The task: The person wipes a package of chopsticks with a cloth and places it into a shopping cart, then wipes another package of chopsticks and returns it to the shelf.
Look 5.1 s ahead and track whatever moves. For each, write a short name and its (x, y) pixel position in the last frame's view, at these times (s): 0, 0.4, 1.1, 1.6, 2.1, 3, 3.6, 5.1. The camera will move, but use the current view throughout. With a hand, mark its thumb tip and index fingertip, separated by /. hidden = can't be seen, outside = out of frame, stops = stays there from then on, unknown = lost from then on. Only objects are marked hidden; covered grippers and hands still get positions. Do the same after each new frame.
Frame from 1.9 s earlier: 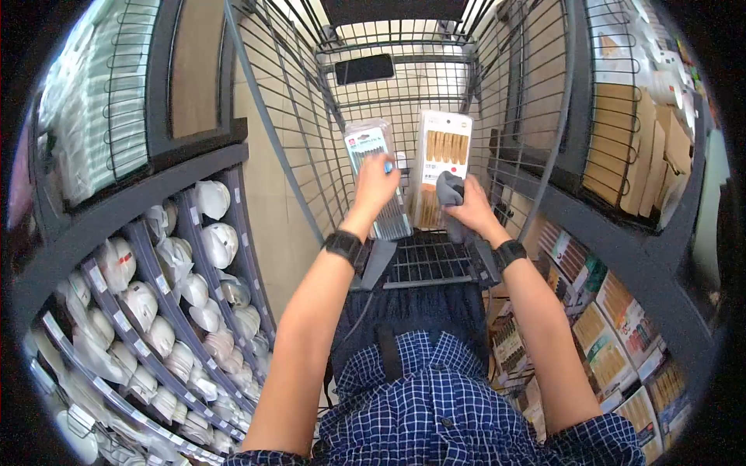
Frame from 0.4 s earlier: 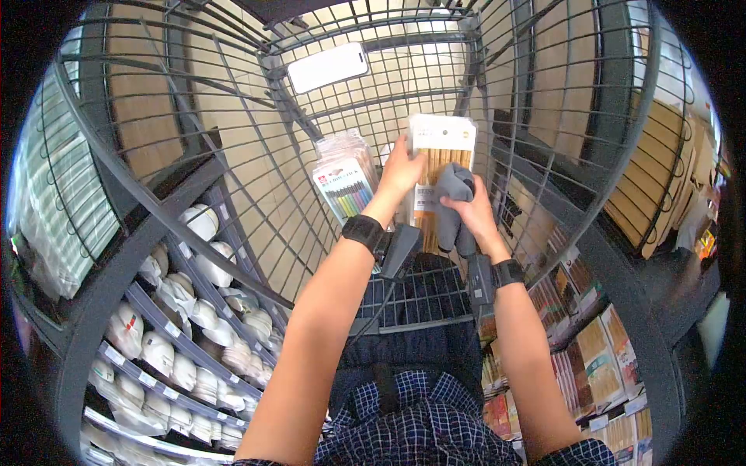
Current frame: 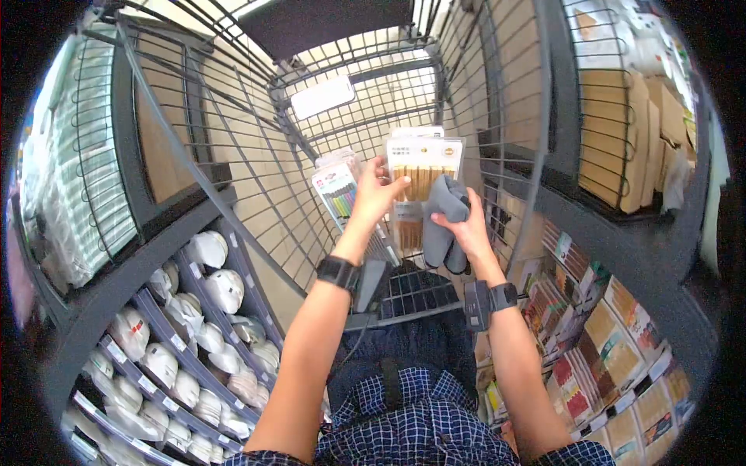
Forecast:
gray cloth: (444, 219) (497, 354) outside outside outside (549, 462) (553, 457) (565, 444)
bamboo chopstick pack with orange cartoon label: (421, 192) (468, 331) outside outside outside outside (605, 465) (613, 452)
left hand: (408, 181)/(387, 160) (473, 358)/(464, 320) outside outside outside outside/(616, 460) outside/(633, 459) outside/(630, 446)
right hand: (432, 218)/(456, 189) (478, 366)/(518, 321) outside outside outside (540, 462)/(563, 460) (543, 457)/(566, 456) (552, 443)/(576, 447)

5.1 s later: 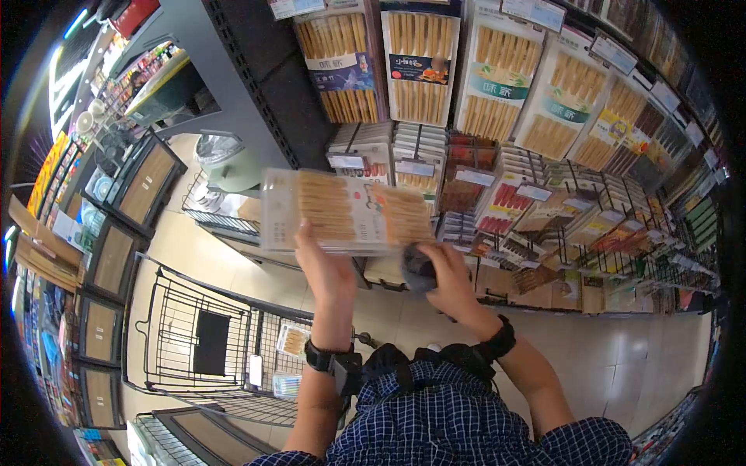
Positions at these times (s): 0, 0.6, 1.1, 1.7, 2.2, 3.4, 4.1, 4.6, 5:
gray cloth: (418, 269) (424, 267) (466, 283) (466, 269) (453, 290) (457, 241) (318, 321) hidden (230, 298)
bamboo chopstick pack with orange cartoon label: (347, 214) (358, 213) (368, 226) (365, 222) (367, 222) (413, 270) hidden hidden (270, 330)
left hand: (307, 220)/(316, 206) (310, 230)/(319, 217) (292, 239)/(305, 217) (334, 248)/(326, 221) (361, 275)/(339, 228) (427, 296)/(432, 279) (387, 291)/(388, 275) (331, 308)/(328, 293) (284, 342)/(279, 320)
right hand: (424, 285)/(420, 249) (429, 273)/(427, 242) (469, 242)/(472, 228) (480, 228)/(477, 227) (470, 243)/(464, 249) (438, 276)/(448, 255) (386, 335)/(410, 270) unknown

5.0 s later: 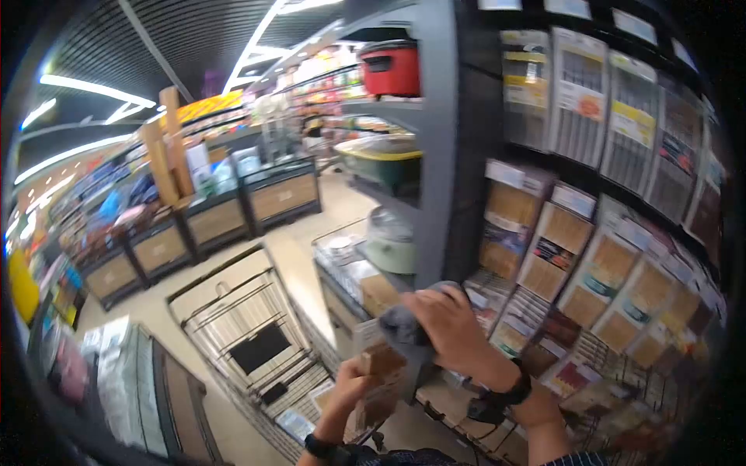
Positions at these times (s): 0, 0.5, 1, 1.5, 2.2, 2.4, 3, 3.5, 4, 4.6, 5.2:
gray cloth: (413, 329) (418, 337) (389, 366) (430, 346) (420, 364) (423, 369) (428, 373) (446, 359) (439, 383) (433, 388) (437, 393)
bamboo chopstick pack with orange cartoon label: (379, 367) (387, 367) (374, 367) (396, 373) (393, 367) (396, 370) (404, 374) (403, 370) (402, 373) (396, 373) (384, 368)
left hand: (382, 380)/(390, 365) (400, 379)/(403, 370) (394, 377)/(395, 366) (400, 387)/(404, 375) (386, 391)/(389, 383) (396, 393)/(398, 381) (404, 397)/(404, 385) (399, 396)/(401, 384) (403, 391)/(398, 386) (392, 393)/(392, 380) (382, 389)/(380, 374)
right hand: (422, 337)/(408, 302) (418, 360)/(415, 327) (392, 380)/(399, 366) (419, 356)/(435, 325) (412, 376)/(416, 343) (413, 387)/(413, 355) (421, 388)/(419, 360) (440, 366)/(446, 339) (441, 376)/(442, 352) (427, 384)/(430, 357) (432, 395)/(437, 371)

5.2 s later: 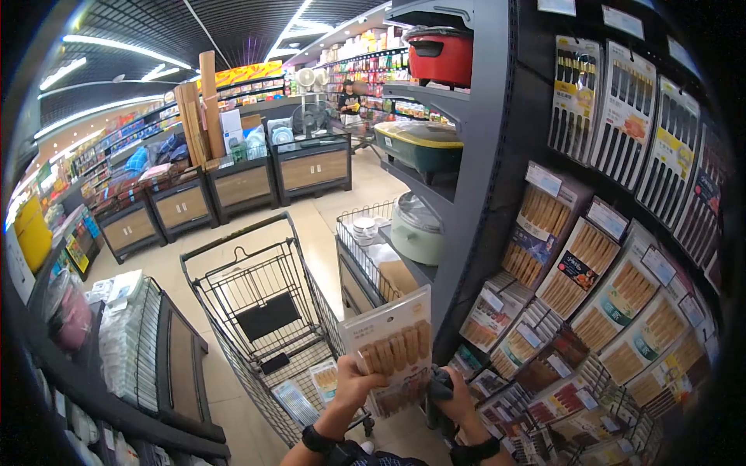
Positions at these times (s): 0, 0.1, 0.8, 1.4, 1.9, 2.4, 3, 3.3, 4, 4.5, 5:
gray cloth: (438, 391) (439, 394) (455, 423) (444, 387) (447, 383) (439, 390) (454, 414) outside (492, 403) (529, 399) (535, 396)
bamboo chopstick pack with orange cartoon label: (393, 359) (392, 356) (396, 345) (362, 346) (358, 334) (382, 328) (394, 353) (454, 406) (424, 359) (455, 368) (444, 346)
left hand: (387, 379)/(388, 364) (384, 378)/(385, 363) (380, 358)/(385, 345) (350, 360)/(351, 351) (350, 355)/(351, 346) (379, 369)/(383, 345) (301, 352)/(356, 352) (419, 387)/(429, 388) (379, 338)/(389, 326) (409, 349)/(416, 335) (380, 333)/(391, 322)
right hand: (433, 392)/(443, 369) (433, 396)/(443, 371) (476, 388)/(466, 387) (468, 351)/(444, 353) (460, 353)/(451, 354) (460, 359)/(455, 359) (475, 384)/(472, 383) (514, 448)/(512, 447) (517, 377)/(522, 376) (536, 390)/(562, 381) (547, 393)/(558, 393)

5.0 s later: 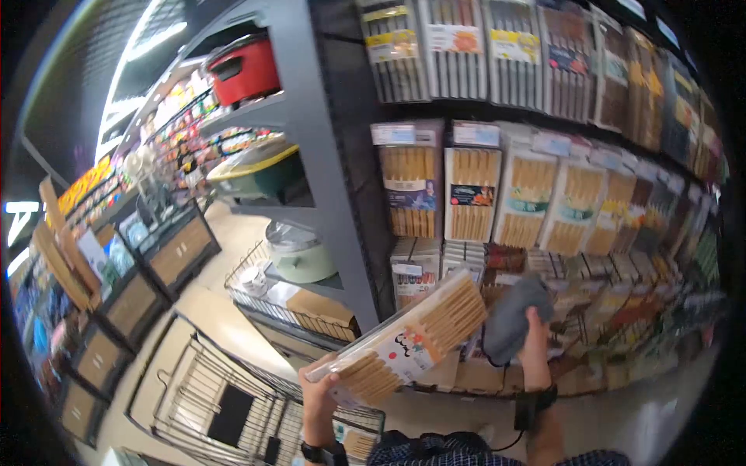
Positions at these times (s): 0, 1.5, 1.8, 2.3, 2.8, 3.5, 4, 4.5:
gray cloth: (513, 318) (492, 324) (510, 308) (510, 303) (431, 346) (451, 340) (429, 368) (417, 370)
bamboo chopstick pack with orange cartoon label: (400, 343) (422, 309) (426, 316) (427, 345) (394, 371) (404, 366) (401, 373) (426, 337)
left hand: (334, 375)/(335, 356) (346, 365)/(348, 343) (342, 363)/(349, 346) (348, 357)/(353, 366) (377, 358)/(380, 380) (379, 361)/(381, 381) (379, 361)/(385, 382) (386, 351)/(393, 370)
right hand: (522, 309)/(529, 301) (491, 321)/(495, 302) (503, 312)/(534, 278) (513, 316)/(523, 279) (428, 366)/(421, 344) (454, 350)/(454, 325) (428, 380)/(430, 350) (420, 395)/(414, 362)

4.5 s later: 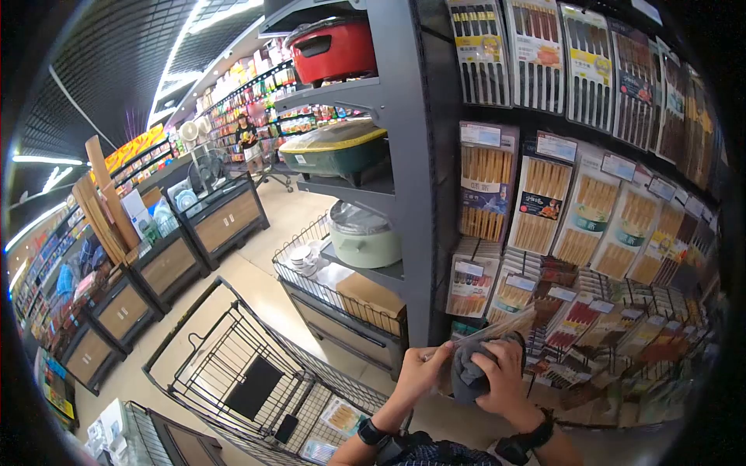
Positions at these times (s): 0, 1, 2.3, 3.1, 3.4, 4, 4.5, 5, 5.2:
gray cloth: (476, 366) (500, 342) (569, 371) (629, 294) (632, 272) (625, 250) (617, 287) (451, 365) (392, 399)
bamboo chopstick pack with orange cartoon label: (490, 334) (469, 342) (536, 366) (576, 273) (579, 248) (576, 230) (584, 223) stops
left hand: (451, 343)/(451, 363) (428, 339)/(435, 351) (549, 358)/(553, 351) (601, 298)/(585, 259) (607, 270)/(590, 232) (600, 242)/(586, 205) (566, 248)/(560, 219) (389, 455)/(381, 449) outside
right hand: (472, 391)/(476, 357) (489, 355)/(498, 327) (568, 385)/(572, 350) (620, 299)/(627, 275) (626, 272)/(630, 252) (621, 247)/(624, 232) (612, 294)/(627, 267) (449, 375)/(441, 340) (394, 415)/(377, 386)

